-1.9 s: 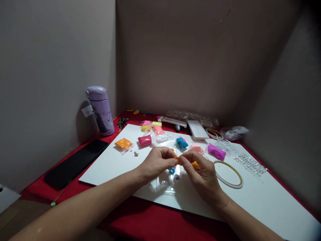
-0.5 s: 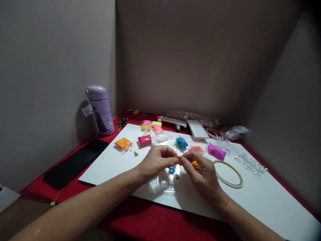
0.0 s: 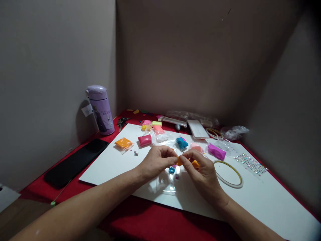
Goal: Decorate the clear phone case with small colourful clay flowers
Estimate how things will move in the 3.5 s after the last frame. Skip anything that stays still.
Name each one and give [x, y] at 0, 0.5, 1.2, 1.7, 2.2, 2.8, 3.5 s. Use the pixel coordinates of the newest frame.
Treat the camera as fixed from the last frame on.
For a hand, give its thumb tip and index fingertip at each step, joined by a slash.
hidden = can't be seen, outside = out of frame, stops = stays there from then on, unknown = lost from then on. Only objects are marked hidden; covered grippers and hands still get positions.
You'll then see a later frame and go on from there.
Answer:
small orange clay disc: [179, 161] [170, 139] [151, 148] [147, 137] stops
left hand: [182, 159]/[179, 159] [172, 140]/[168, 141] [149, 147]/[148, 149] [147, 133]/[145, 132] unknown
right hand: [182, 157]/[183, 162] [184, 156]/[184, 161] [186, 155]/[186, 160] [186, 155]/[185, 160] [185, 155]/[186, 161] [206, 150]/[201, 162] [218, 152]/[221, 158]

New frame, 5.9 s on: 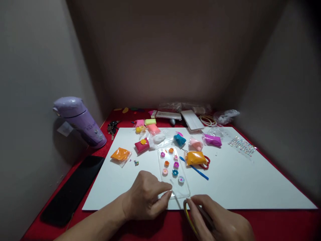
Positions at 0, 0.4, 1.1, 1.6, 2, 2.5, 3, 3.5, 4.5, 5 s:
thin white tape roll: hidden [187, 207] [183, 203] [181, 203] [181, 203] [180, 203] [180, 203] [180, 202] [182, 205] [201, 222]
left hand: [168, 192]/[173, 192] [165, 189]/[170, 191] [160, 178]/[167, 177] [159, 177]/[165, 177] [159, 179]/[166, 178] [158, 183]/[167, 184] [159, 182]/[158, 192] [160, 184]/[169, 186] [162, 187]/[168, 184] [163, 184]/[169, 186]

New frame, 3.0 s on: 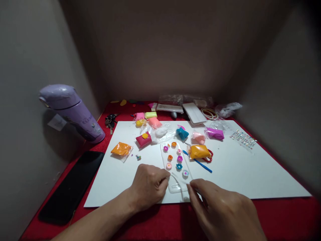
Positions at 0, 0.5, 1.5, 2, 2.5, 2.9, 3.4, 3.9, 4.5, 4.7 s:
thin white tape roll: [187, 197] [187, 196] [188, 198] [209, 215] [208, 216] [209, 216] [200, 204] [197, 201] [195, 200] [197, 204]
yellow-orange clay packet: [199, 152] [199, 152] [199, 152] [199, 152] [199, 152] [199, 152] [199, 152] [198, 151] [203, 131] [203, 131]
left hand: [164, 177]/[163, 187] [165, 179]/[174, 180] [166, 182]/[173, 178] [168, 179]/[174, 181] [169, 182]/[174, 180] [172, 183]/[178, 180] [192, 217]/[182, 227] [192, 215]/[180, 224] [193, 217]/[180, 221] [190, 218]/[187, 220]
right hand: [196, 186]/[195, 192] [195, 187]/[196, 195] [195, 184]/[197, 193] [195, 180]/[198, 192] [195, 181]/[196, 191] [195, 178]/[194, 188] [204, 168]/[198, 174] [205, 157]/[193, 143] [213, 137]/[214, 130] [210, 155]/[207, 155]

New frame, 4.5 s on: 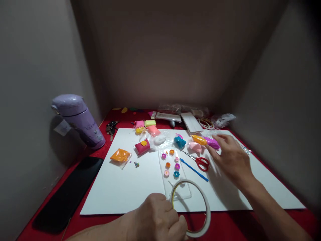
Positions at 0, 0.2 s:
left hand: [188, 225]/[176, 229] [185, 225]/[182, 228]
right hand: [208, 146]/[209, 139] [206, 163]/[203, 163]

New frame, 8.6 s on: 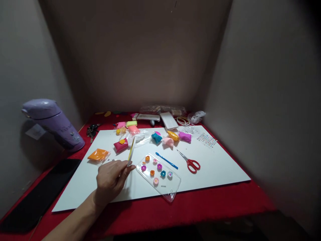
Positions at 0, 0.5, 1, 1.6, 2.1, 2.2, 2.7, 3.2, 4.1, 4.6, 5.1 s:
thin white tape roll: [132, 150] [133, 151] [139, 136] [136, 140] [121, 138] [121, 138] [120, 141] stops
clear phone case with clay flowers: [159, 176] [159, 176] [152, 171] stops
left hand: [133, 166]/[132, 166] [134, 166]/[133, 165] [139, 151]/[139, 151] [135, 156]/[136, 154] [130, 146]/[129, 147] [129, 145]/[128, 147] [129, 145]/[129, 148] stops

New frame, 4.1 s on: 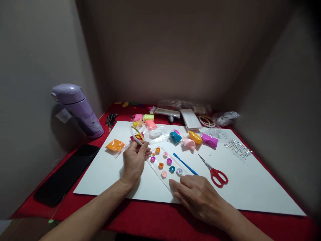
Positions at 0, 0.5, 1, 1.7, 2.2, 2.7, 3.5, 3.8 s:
right hand: [177, 193]/[175, 191] [178, 192]/[178, 194] [180, 189]/[180, 194] [178, 188]/[177, 191] [178, 190]/[175, 190] [180, 190]/[179, 194] [181, 190]/[177, 191] [181, 189]/[181, 195]

